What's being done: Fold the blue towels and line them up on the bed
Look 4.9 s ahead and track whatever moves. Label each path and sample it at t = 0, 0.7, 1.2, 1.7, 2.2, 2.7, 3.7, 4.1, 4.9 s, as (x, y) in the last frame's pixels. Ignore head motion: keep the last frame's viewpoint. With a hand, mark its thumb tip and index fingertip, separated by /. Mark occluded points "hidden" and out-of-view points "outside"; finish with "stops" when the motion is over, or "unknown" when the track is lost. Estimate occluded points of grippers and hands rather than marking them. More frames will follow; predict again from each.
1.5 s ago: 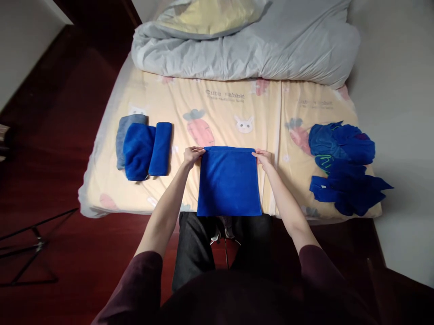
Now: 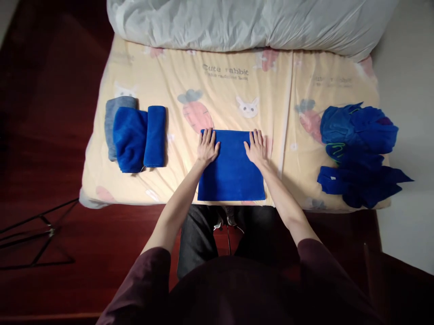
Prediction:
blue towel: (231, 165) (230, 167) (230, 172) (231, 179) (231, 179) (231, 177) (230, 182) stops
left hand: (223, 146)/(219, 133) (222, 175)/(219, 160) (212, 186)/(208, 171) (201, 209)/(197, 195) unknown
right hand: (242, 145)/(246, 133) (240, 173)/(243, 160) (247, 181)/(251, 167) (264, 204)/(264, 192) unknown

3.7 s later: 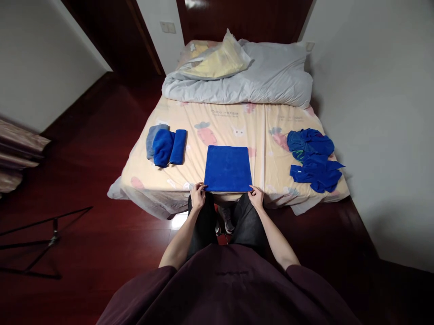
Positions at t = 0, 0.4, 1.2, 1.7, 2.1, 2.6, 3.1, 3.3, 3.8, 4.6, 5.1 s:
left hand: (204, 191)/(208, 186) (203, 191)/(210, 184) (202, 187)/(205, 184) (202, 184)/(202, 183) (201, 183)/(202, 183) (202, 183)/(202, 184) (207, 187)/(208, 184) (212, 190)/(212, 183) (205, 189)/(209, 181) (202, 183)/(203, 181) (201, 181)/(202, 181)
right hand: (250, 192)/(248, 186) (251, 191)/(245, 184) (250, 191)/(245, 183) (251, 184)/(251, 182) (250, 183)/(251, 183) (250, 184)/(251, 184) (248, 186)/(246, 184) (243, 190)/(242, 184) (249, 189)/(245, 182) (249, 184)/(248, 182) (249, 182)/(248, 183)

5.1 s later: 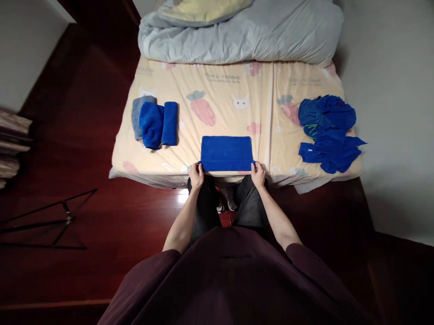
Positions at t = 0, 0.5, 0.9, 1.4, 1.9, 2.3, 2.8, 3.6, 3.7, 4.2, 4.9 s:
left hand: (200, 164)/(201, 164) (200, 164)/(201, 164) (200, 164)/(201, 164) (201, 164)/(201, 164) (201, 166)/(206, 165) (207, 168)/(205, 163) (203, 169)/(205, 163) (197, 164)/(198, 162) (198, 164)/(198, 162) (199, 164)/(199, 162) (211, 169)/(210, 163)

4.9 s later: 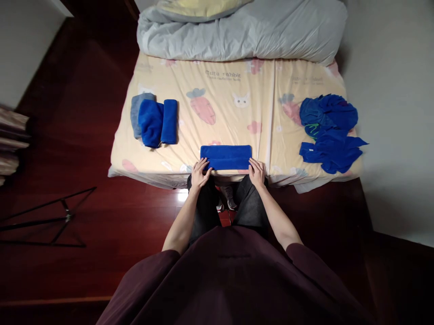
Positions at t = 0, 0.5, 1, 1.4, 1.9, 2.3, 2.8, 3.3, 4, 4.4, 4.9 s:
blue towel: (227, 158) (226, 158) (226, 159) (226, 164) (226, 165) (226, 165) (226, 162) (225, 162) (227, 160) (205, 144) (166, 127)
left hand: (211, 168)/(211, 162) (205, 171)/(208, 160) (202, 165)/(201, 160) (199, 163)/(201, 159) (198, 162)/(200, 160) (200, 162)/(202, 160) (210, 185)/(208, 180) (217, 170)/(214, 172) (215, 155)/(211, 158) (193, 143)/(192, 139) (147, 133)/(143, 124)
right hand: (250, 166)/(247, 161) (251, 169)/(248, 159) (252, 165)/(251, 161) (253, 162)/(252, 161) (253, 162)/(252, 162) (252, 162)/(251, 163) (250, 161)/(246, 155) (240, 166)/(240, 158) (238, 167)/(241, 157) (207, 161)/(207, 145) (152, 147)/(158, 138)

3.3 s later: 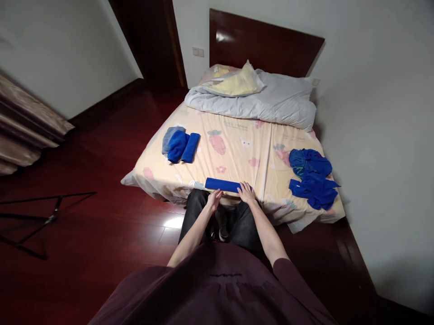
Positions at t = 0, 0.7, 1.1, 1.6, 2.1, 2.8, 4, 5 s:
blue towel: (225, 186) (228, 185) (213, 167) (188, 150) (184, 153) (184, 154) (178, 152) (178, 152)
left hand: (220, 188)/(217, 189) (221, 175)/(217, 177) (210, 161)/(209, 158) (182, 148)/(180, 143) (178, 147)/(176, 143) (178, 149)/(175, 144) (187, 173)/(189, 165) (199, 218)/(201, 213)
right hand: (239, 189)/(239, 183) (237, 190)/(240, 182) (213, 179)/(216, 167) (176, 160)/(182, 155) (173, 161)/(179, 154) (171, 160)/(178, 155) (184, 192)/(192, 176) (292, 196)/(295, 192)

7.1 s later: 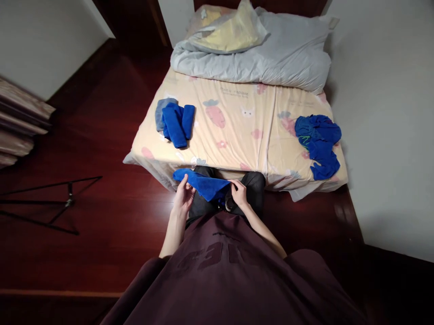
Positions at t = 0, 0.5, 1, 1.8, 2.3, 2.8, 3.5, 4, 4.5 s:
blue towel with white tag: (205, 186) (205, 188) (205, 194) (203, 184) (178, 193) (162, 190) (232, 181) (230, 188) (248, 134)
left hand: (188, 172)/(186, 182) (221, 194)/(217, 186) (229, 198)/(230, 191) (170, 180)/(181, 175) (104, 173)/(117, 163) (79, 169)/(83, 167) (144, 174)/(153, 176) (139, 169)/(143, 171) unknown
right hand: (231, 183)/(226, 183) (226, 190)/(223, 190) (226, 192)/(227, 196) (231, 200)/(236, 204) (229, 233)/(228, 231) (251, 203)/(248, 204) (329, 194)/(324, 194) (333, 193)/(333, 193) (328, 123)/(328, 122)

